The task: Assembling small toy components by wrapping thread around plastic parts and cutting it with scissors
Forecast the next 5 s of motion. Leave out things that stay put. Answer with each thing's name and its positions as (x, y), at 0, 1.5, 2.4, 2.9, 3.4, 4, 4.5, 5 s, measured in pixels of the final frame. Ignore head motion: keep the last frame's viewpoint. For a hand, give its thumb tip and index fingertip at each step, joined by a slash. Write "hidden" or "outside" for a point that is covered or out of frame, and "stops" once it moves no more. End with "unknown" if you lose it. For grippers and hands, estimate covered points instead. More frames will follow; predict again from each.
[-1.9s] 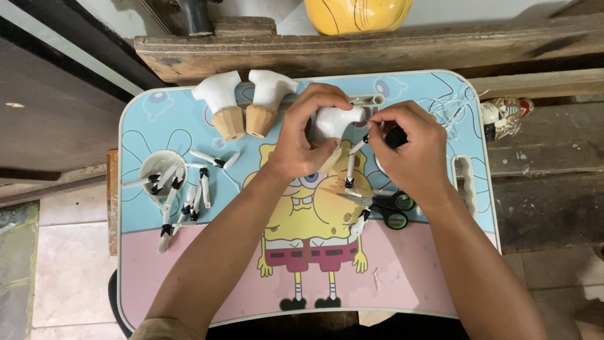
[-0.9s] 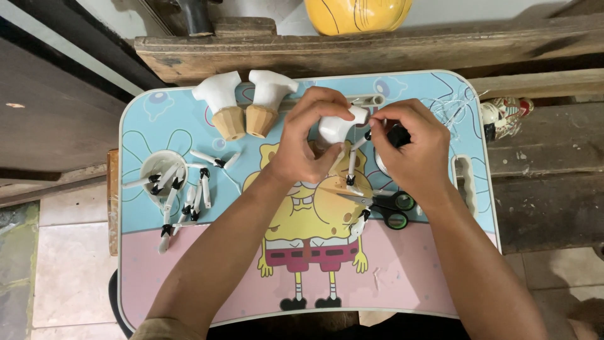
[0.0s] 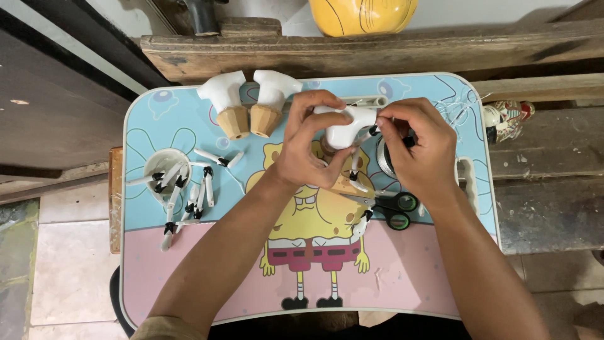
left hand: (353, 143)/(348, 120) (354, 138)/(356, 129) (364, 139)/(369, 116) (366, 135)/(368, 125) stops
right hand: (383, 115)/(380, 115) (382, 127)/(384, 111) (371, 133)/(380, 120) (371, 131)/(380, 128) (372, 129)/(375, 131) (374, 130)/(379, 127) (379, 131)/(384, 128) (381, 129)/(383, 133)

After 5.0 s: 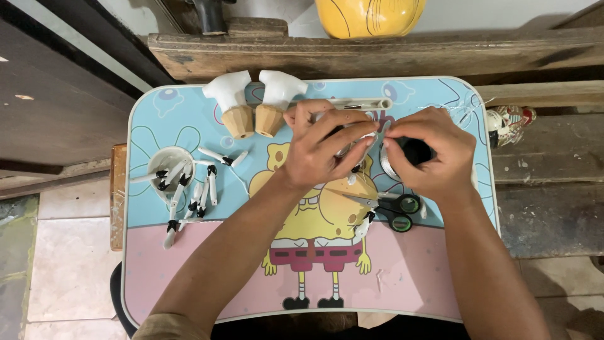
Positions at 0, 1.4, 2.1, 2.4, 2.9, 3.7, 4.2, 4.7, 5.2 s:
black spool of white thread: (409, 154) (409, 154) (429, 121) (472, 103) (505, 108) (445, 123) (417, 132) stops
left hand: (372, 139)/(377, 126) (364, 126)/(367, 123) (363, 125)/(367, 122) (364, 125)/(366, 122) (364, 125)/(366, 122) (362, 124)/(367, 122) (362, 124)/(366, 121) (359, 120)/(364, 118) (358, 120)/(364, 119)
right hand: (386, 132)/(389, 136) (420, 115)/(414, 114) (432, 135)/(440, 83) (522, 103)/(475, 69) (581, 93)/(529, 122) (452, 115)/(457, 93) (404, 115)/(439, 110) (459, 120)/(434, 98) (442, 126)/(418, 107)

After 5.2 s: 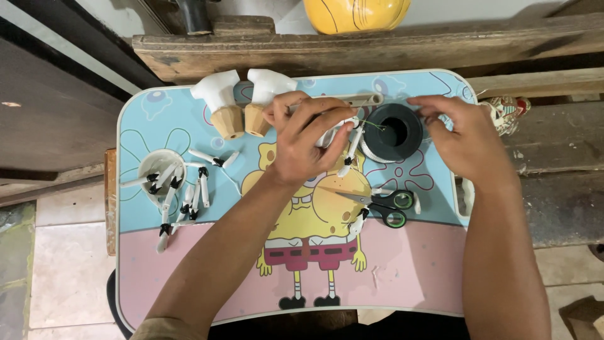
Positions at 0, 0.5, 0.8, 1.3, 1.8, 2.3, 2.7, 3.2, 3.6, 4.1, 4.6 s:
piece of white thread: (434, 110) (421, 108) (418, 97) (460, 113) (418, 120) (413, 114) (413, 105) (417, 114) (417, 115) (416, 119) (413, 122)
right hand: (435, 120)/(410, 101) (424, 118)/(411, 105) (432, 95)/(427, 97) (460, 84)/(467, 72) (429, 98)/(426, 95) (433, 92)/(439, 84) (444, 87)/(448, 90) (450, 92)/(450, 97) (450, 96)/(452, 101) (449, 96)/(447, 106) (436, 101)/(425, 117)

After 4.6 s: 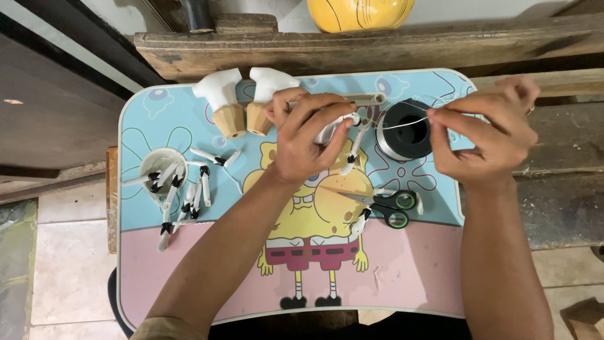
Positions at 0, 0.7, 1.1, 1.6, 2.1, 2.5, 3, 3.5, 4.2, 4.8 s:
piece of white thread: (415, 121) (379, 137) (378, 125) (377, 127) (379, 127) (393, 113) (422, 91) (433, 90) (380, 139) (398, 138)
right hand: (439, 100)/(428, 116) (389, 122)/(393, 131) (409, 138)/(392, 133) (381, 170)/(357, 143) (376, 165)/(355, 141) (401, 141)/(402, 135) (459, 76)/(472, 70) (481, 80)/(474, 75) (389, 142)/(381, 117) (414, 135)/(403, 134)

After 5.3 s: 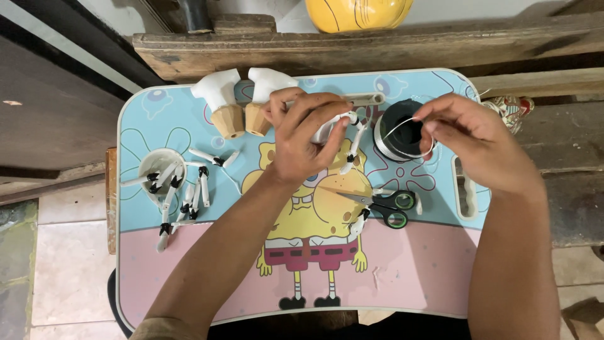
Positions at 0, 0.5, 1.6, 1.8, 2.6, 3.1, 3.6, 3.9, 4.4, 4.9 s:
white toy torso with jointed arm: (327, 127) (337, 135) (337, 137) (338, 137) (338, 136) (337, 135) (339, 137) (338, 136) (342, 129) (345, 129)
piece of white thread: (412, 121) (397, 141) (388, 156) (384, 159) (387, 160) (386, 160) (386, 159) (385, 150) (387, 171) (389, 169)
left hand: (344, 112)/(350, 109) (361, 126)/(362, 121) (361, 134)/(367, 120) (364, 137)/(370, 125) (363, 135)/(369, 122) (362, 134)/(366, 121) (363, 133)/(368, 122) (361, 132)/(364, 120) (340, 140)/(354, 107) (330, 135)/(347, 113)
right hand: (430, 126)/(414, 121) (381, 132)/(382, 123) (380, 128)/(383, 126) (376, 127)/(378, 126) (379, 129)/(380, 129) (377, 132)/(379, 119) (372, 129)/(370, 129) (363, 140)/(369, 126) (364, 135)/(364, 117) (373, 128)/(373, 120)

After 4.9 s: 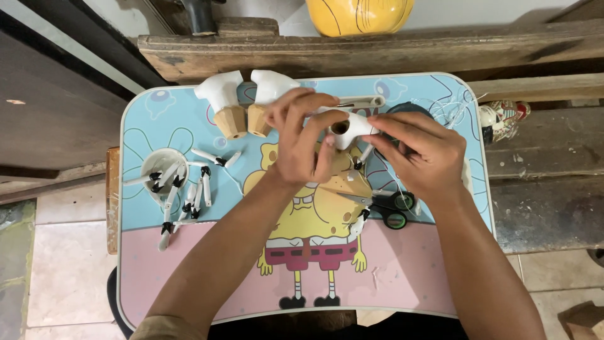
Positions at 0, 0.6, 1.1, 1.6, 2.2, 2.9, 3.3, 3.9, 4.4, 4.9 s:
white toy torso with jointed arm: (345, 130) (348, 130) (348, 131) (348, 131) (350, 123) stops
piece of white thread: (388, 170) (390, 170) (390, 170) (390, 170) (383, 163) (385, 167) (419, 145) (419, 146) (419, 146) (413, 143)
left hand: (330, 137)/(348, 115) (329, 128)/(343, 120) (334, 130)/(343, 128) (336, 129)/(337, 134) (324, 116)/(328, 119) stops
right hand: (372, 130)/(373, 122) (368, 130)/(368, 122) (370, 128)/(370, 122) (371, 130)/(373, 123) (401, 123)/(398, 99) (415, 123)/(425, 116) (397, 194)/(399, 187) (411, 188)/(410, 193) (410, 185)/(410, 193) (400, 185)/(395, 188)

